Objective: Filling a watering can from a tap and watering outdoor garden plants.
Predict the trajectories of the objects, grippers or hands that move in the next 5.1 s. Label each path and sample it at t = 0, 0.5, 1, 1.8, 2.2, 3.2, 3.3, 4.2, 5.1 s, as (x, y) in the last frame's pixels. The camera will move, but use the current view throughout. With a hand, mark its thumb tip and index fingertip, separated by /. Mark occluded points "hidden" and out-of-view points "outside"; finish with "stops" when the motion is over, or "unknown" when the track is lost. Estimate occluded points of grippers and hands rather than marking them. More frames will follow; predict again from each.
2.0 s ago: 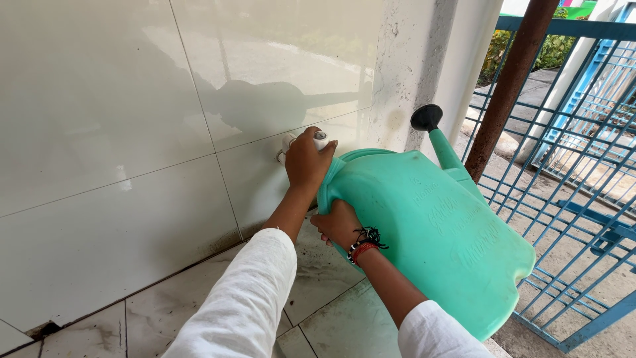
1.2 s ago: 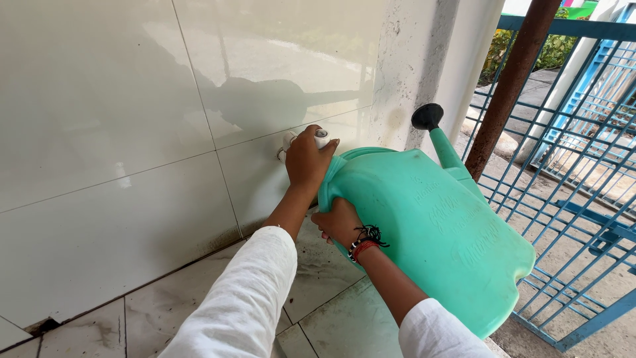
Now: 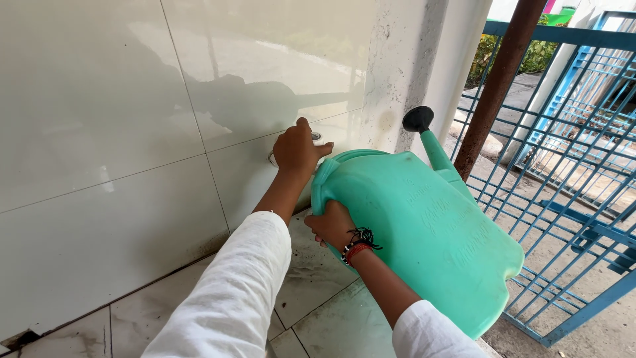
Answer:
left hand: (331, 147)/(308, 134) (328, 145)/(303, 133) (330, 144)/(306, 134) (329, 144)/(305, 134) (330, 144)/(306, 133) (327, 150)/(316, 135) (326, 150)/(319, 136) (337, 138)/(320, 134) (295, 160)/(330, 180)
right hand: (308, 222)/(318, 228) (305, 220)/(316, 228) (307, 220)/(316, 227) (306, 218)/(315, 224) (307, 217)/(317, 224) (308, 217)/(318, 225) (307, 217)/(316, 225) (308, 217)/(317, 224) (324, 230)/(335, 236)

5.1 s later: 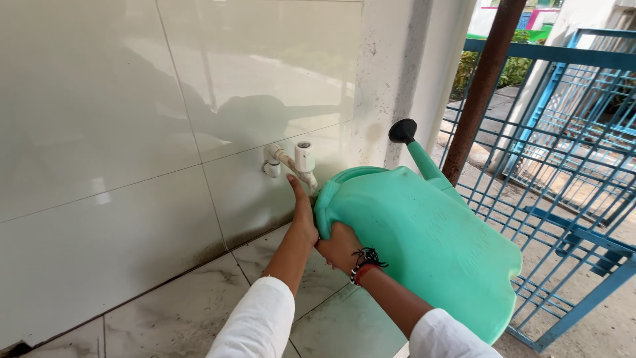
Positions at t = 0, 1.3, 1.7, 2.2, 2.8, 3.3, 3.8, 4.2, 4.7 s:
green plastic watering can: (417, 239) outside outside outside outside outside (632, 153) (554, 128) (476, 110)
left hand: (287, 175)/(322, 194) (630, 345)/outside outside outside outside outside (615, 137)/(608, 138) (538, 115)/(536, 116) (462, 100)/(461, 100)
right hand: (316, 243)/(327, 250) outside outside outside outside outside outside (562, 117)/(557, 111) (477, 100)/(476, 96)

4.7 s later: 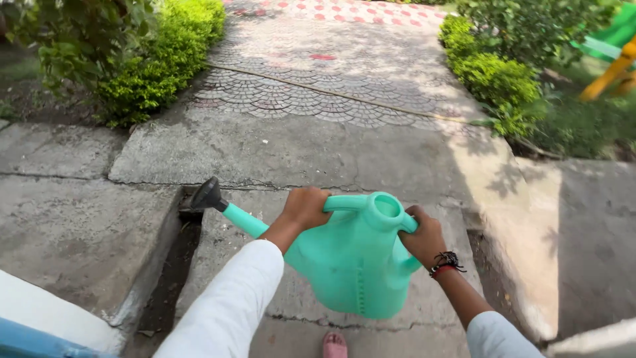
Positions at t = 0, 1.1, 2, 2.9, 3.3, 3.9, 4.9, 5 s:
green plastic watering can: (356, 259) (302, 49) outside outside outside outside stops
left hand: (330, 210)/(327, 207) (283, 32)/(281, 30) outside outside outside outside stops
right hand: (399, 229)/(404, 215) (320, 36)/(320, 32) outside outside outside outside stops

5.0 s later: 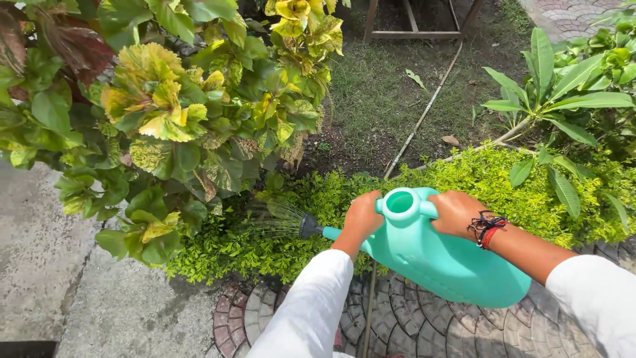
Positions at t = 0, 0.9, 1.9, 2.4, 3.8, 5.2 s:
green plastic watering can: (437, 251) (604, 262) (532, 221) (601, 211) outside outside
left hand: (378, 215)/(380, 204) (522, 217)/(523, 203) (465, 190)/(463, 181) (525, 187)/(522, 176) outside outside
right hand: (439, 220)/(434, 214) (598, 222)/(594, 215) (525, 191)/(519, 186) (591, 180)/(584, 175) outside outside

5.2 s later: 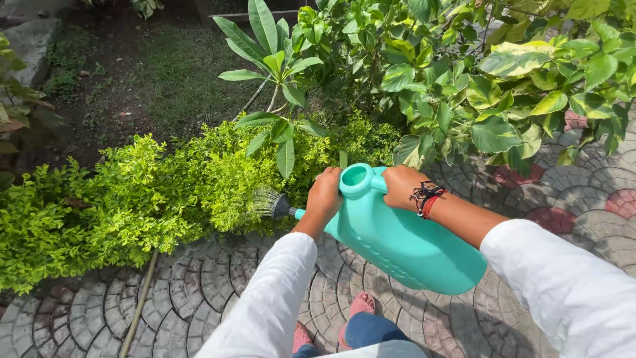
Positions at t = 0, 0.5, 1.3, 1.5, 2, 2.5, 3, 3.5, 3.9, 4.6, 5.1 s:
green plastic watering can: (400, 234) (438, 201) (402, 183) (360, 189) (311, 188) (288, 181) (267, 174) (306, 140) (312, 120) (190, 120) (194, 60)
left hand: (339, 189)/(341, 177) (369, 149)/(370, 140) (402, 180)/(363, 168) (395, 176)/(369, 154) (323, 162)/(313, 161) (298, 157)/(290, 156) (277, 145)/(270, 142) (316, 108)/(308, 106) (318, 89)/(310, 87) (192, 86)/(183, 83) (192, 3)/(187, 4)
right hand: (393, 196)/(393, 191) (425, 157)/(427, 153) (400, 133)/(403, 135) (371, 139)/(373, 143) (344, 142)/(341, 144) (345, 141)/(340, 123) (320, 131)/(318, 121) (356, 97)/(351, 82) (358, 73)/(350, 61) (253, 82)/(245, 65) (264, 13)/outside

